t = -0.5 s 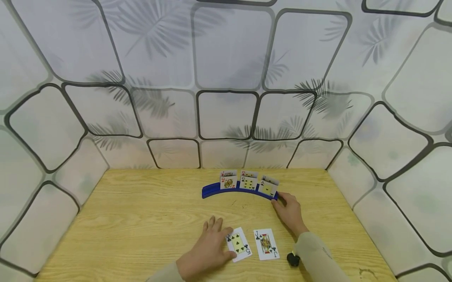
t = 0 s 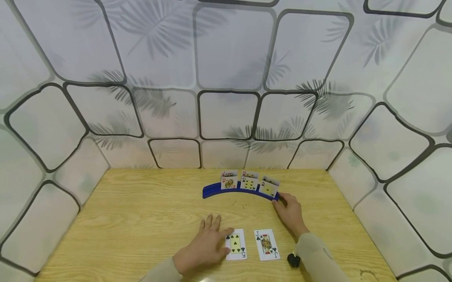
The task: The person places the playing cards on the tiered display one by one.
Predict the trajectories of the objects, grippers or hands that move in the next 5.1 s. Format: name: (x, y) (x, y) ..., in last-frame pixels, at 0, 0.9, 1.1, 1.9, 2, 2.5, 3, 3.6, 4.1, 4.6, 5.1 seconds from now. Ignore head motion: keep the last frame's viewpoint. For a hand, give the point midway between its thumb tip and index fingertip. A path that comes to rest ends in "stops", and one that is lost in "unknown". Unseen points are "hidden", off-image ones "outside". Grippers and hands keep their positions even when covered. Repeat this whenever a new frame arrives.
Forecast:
left hand: (233, 240) (230, 241) (229, 241) (228, 240) (228, 240) (228, 241) (228, 240) (229, 240) (230, 239) (229, 240) (225, 229)

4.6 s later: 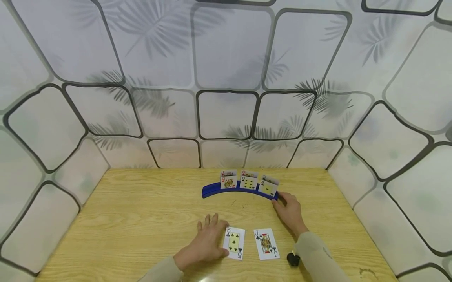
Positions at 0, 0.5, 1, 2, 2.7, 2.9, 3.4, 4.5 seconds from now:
five of clubs playing card: (234, 243) (232, 238) (226, 222) (208, 189) (205, 179) (205, 179) (207, 179) (211, 179)
left hand: (228, 239) (225, 229) (220, 214) (202, 186) (199, 178) (200, 177) (202, 178) (206, 179)

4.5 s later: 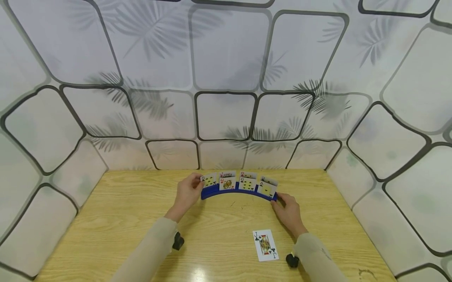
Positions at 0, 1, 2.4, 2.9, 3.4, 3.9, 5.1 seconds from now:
left hand: (205, 180) (206, 195) (257, 236) (261, 242) (260, 242) stops

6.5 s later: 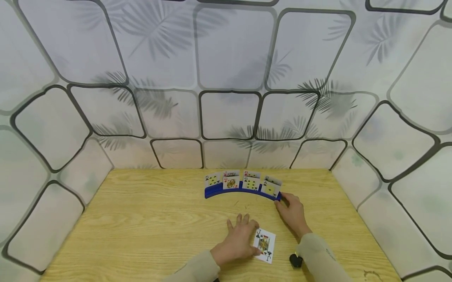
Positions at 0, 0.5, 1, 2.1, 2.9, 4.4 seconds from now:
jack of clubs playing card: (263, 244) (261, 239) (250, 223) (222, 197) (213, 187) (214, 187)
left hand: (259, 240) (255, 227) (245, 216) (217, 193) (207, 185) (209, 186)

